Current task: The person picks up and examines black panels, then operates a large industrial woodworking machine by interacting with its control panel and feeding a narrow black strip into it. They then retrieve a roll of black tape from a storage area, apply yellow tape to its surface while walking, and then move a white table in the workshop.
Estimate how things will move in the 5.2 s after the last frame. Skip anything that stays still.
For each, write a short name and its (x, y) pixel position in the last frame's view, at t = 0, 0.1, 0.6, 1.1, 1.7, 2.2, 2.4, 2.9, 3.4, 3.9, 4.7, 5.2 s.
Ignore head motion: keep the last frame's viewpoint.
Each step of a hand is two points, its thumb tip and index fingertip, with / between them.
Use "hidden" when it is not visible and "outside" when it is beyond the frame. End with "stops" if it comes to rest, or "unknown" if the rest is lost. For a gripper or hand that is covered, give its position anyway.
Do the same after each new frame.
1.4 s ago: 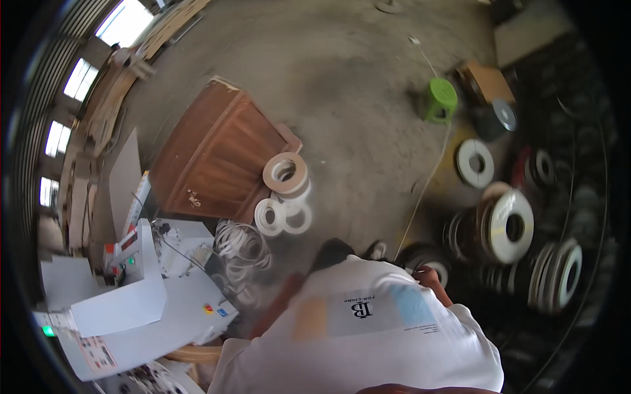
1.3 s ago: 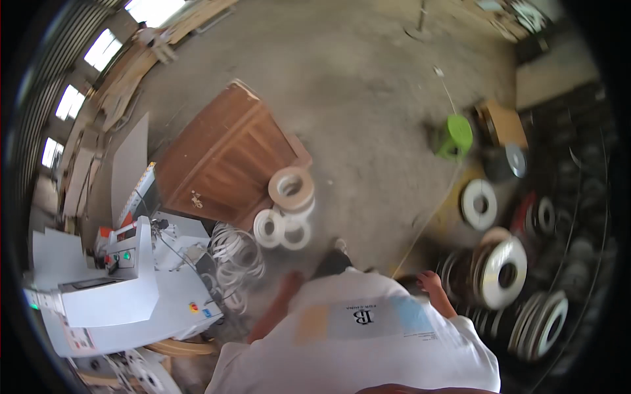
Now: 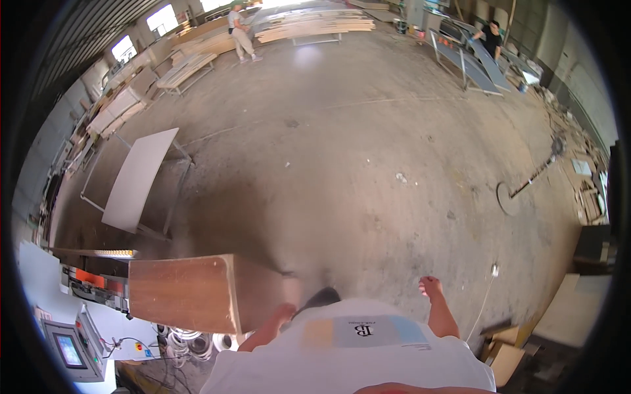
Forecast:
metal cart with white panel top: (138, 182) (138, 182) (138, 182) (138, 182) (138, 182) (138, 182) (138, 182) (138, 182) (138, 182) (138, 182) (141, 176) (146, 160)
left hand: (295, 312)/(296, 310) (298, 304)/(298, 306) (300, 201)/(301, 203) (280, 162)/(281, 164) (247, 147)/(247, 150) (221, 124)/(222, 125) (214, 119)/(216, 121) (190, 127)/(191, 129) (150, 124)/(151, 126) (108, 150)/(110, 156) (108, 149)/(110, 151) (130, 123)/(133, 122)
right hand: (419, 279)/(417, 280) (419, 251)/(418, 252) (388, 212)/(387, 216) (353, 134)/(352, 134) (300, 105)/(300, 107) (264, 95)/(264, 97) (241, 80)/(242, 81) (218, 92)/(219, 95) (199, 96)/(200, 97) (184, 89)/(184, 90) (172, 88)/(174, 90) (193, 86)/(194, 87)

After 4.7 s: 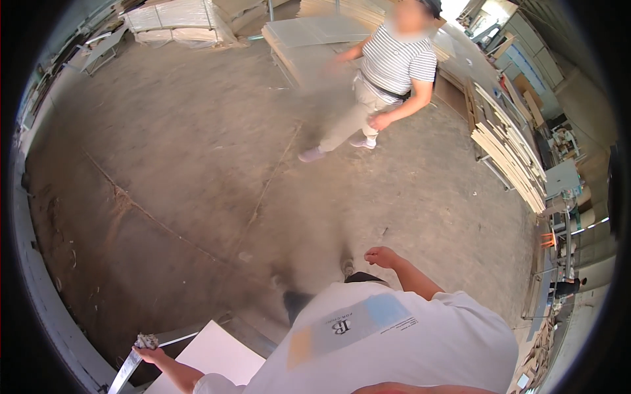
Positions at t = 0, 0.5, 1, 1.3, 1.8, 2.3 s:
metal cart with white panel top: (210, 359) (244, 385) outside (303, 390) (333, 363) (384, 321)
left hand: (131, 343)/(135, 337) (221, 366)/(230, 362) (372, 378)/(375, 372) (424, 370)/(425, 369) (467, 342)/(466, 350) (497, 293)/(496, 303)
right hand: (366, 258)/(367, 258) (393, 238)/(391, 240) (402, 220)/(401, 222) (434, 232)/(432, 232) (465, 213)/(463, 214) (492, 212)/(494, 213)

